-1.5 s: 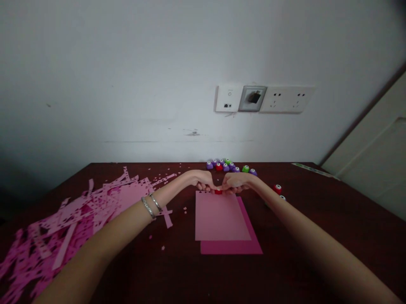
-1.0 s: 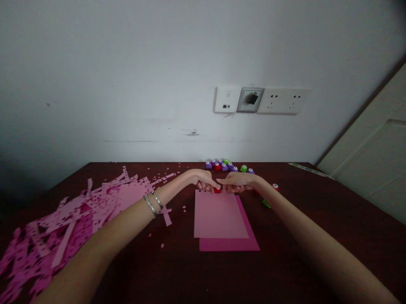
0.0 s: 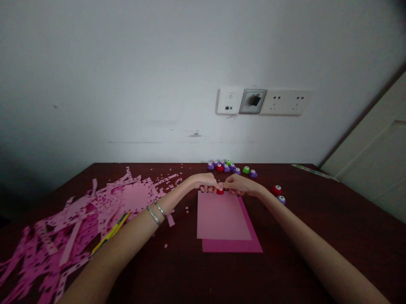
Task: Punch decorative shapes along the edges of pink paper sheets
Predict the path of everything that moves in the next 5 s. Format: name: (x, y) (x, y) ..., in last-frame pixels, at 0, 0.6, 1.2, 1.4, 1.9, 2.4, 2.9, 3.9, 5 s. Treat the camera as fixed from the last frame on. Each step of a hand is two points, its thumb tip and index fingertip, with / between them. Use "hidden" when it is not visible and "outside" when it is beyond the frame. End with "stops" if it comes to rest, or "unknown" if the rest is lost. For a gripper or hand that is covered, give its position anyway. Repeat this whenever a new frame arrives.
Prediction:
left hand: (224, 193)/(216, 194) (228, 218)/(217, 208) (228, 217)/(216, 212) (228, 217)/(216, 211) (227, 216)/(214, 212) (228, 216)/(216, 210) (214, 186)/(209, 182) (211, 196)/(206, 196) (211, 198)/(208, 198)
right hand: (219, 184)/(229, 192) (222, 195)/(219, 190) (223, 193)/(219, 189) (223, 193)/(219, 189) (224, 193)/(219, 189) (224, 191)/(219, 189) (226, 188)/(222, 184) (225, 193)/(222, 186) (227, 192)/(221, 187)

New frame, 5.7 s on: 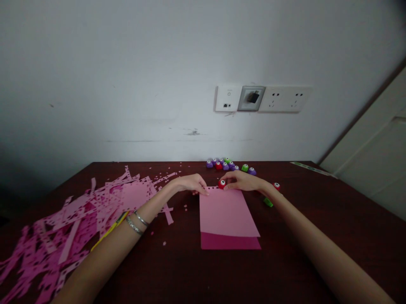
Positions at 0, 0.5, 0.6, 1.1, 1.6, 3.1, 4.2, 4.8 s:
red craft punch: (222, 183) (221, 184) (221, 186) (221, 188) (220, 190) stops
light pink paper sheet: (226, 212) (225, 212) (224, 214) (215, 216) (222, 217) stops
left hand: (209, 196)/(207, 196) (209, 196)/(206, 196) (209, 196)/(206, 196) (212, 188)/(210, 186) (215, 190)/(213, 192) (217, 200)/(209, 194) (215, 177)/(206, 183) (225, 190)/(215, 194)
right hand: (224, 189)/(220, 185) (224, 189)/(219, 185) (224, 190)/(219, 184) (224, 194)/(218, 188) (224, 195)/(218, 189) (221, 189)/(219, 192) (222, 179)/(233, 187) (223, 192)/(228, 196)

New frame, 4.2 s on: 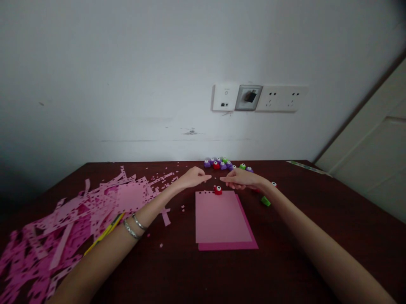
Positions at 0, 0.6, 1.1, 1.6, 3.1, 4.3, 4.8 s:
left hand: (213, 177)/(204, 183) (223, 190)/(212, 194) (223, 188)/(209, 191) (222, 217)/(223, 204) (218, 216)/(222, 203) stops
right hand: (220, 178)/(230, 186) (221, 192)/(225, 196) (218, 190)/(227, 194) (220, 193)/(216, 186) (220, 193)/(216, 187) (222, 191)/(213, 187) (221, 192)/(217, 187)

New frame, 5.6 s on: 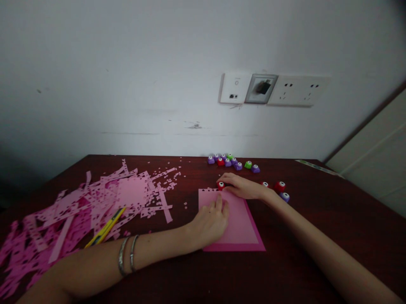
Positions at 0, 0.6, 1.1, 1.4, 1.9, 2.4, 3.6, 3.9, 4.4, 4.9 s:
left hand: (222, 215)/(227, 201) (221, 215)/(226, 202) (221, 215)/(227, 202) (217, 187)/(215, 183) (216, 194)/(208, 196) (214, 196)/(210, 198) (217, 196)/(213, 200) stops
right hand: (226, 187)/(216, 186) (227, 188)/(218, 186) (227, 188)/(219, 185) (226, 187)/(219, 183) (228, 188)/(220, 181) (230, 186)/(219, 184) (229, 191)/(223, 185) stops

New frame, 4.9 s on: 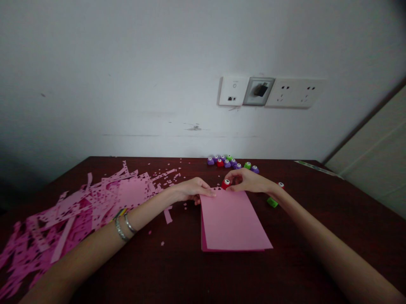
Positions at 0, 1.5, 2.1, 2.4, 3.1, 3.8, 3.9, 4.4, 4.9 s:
red craft punch: (226, 183) (227, 174) (228, 178) (228, 179) (227, 181) (224, 179) (223, 179) (220, 175) (218, 172)
light pink paper sheet: (231, 218) (222, 205) (222, 207) (222, 209) (223, 212) (224, 211) (223, 211) (225, 206) (232, 212)
left hand: (217, 196)/(213, 200) (215, 197)/(219, 189) (215, 199)/(219, 190) (216, 200)/(219, 191) (212, 181)/(210, 172) (222, 177)/(225, 174) (222, 176)/(224, 174) (217, 174)/(220, 173) (215, 171)/(218, 170)
right hand: (229, 190)/(225, 185) (229, 181)/(226, 175) (231, 183)/(227, 177) (231, 184)/(228, 180) (230, 187)/(224, 180) (228, 186)/(220, 174) (228, 185)/(219, 170) (227, 180)/(230, 184) (232, 183)/(234, 188)

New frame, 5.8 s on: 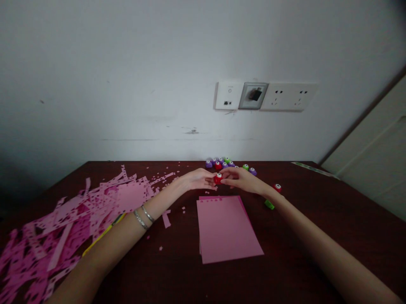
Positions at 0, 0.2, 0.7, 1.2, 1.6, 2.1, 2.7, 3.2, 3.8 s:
red craft punch: (218, 179) (220, 180) (227, 182) (239, 187) (247, 190) stops
left hand: (218, 176)/(219, 179) (220, 178)/(220, 180) (218, 175)/(220, 178) (225, 242)/(228, 212) (221, 257)/(227, 225) (217, 228)/(216, 197) (213, 218)/(214, 190) (212, 201)/(213, 185) (210, 166)/(206, 165)
right hand: (222, 182)/(218, 177) (223, 184)/(219, 182) (231, 189)/(225, 184) (240, 193)/(238, 186) (248, 196)/(245, 190) (249, 190)/(241, 184) (231, 218)/(224, 194) (234, 208)/(225, 190) (223, 169)/(220, 170)

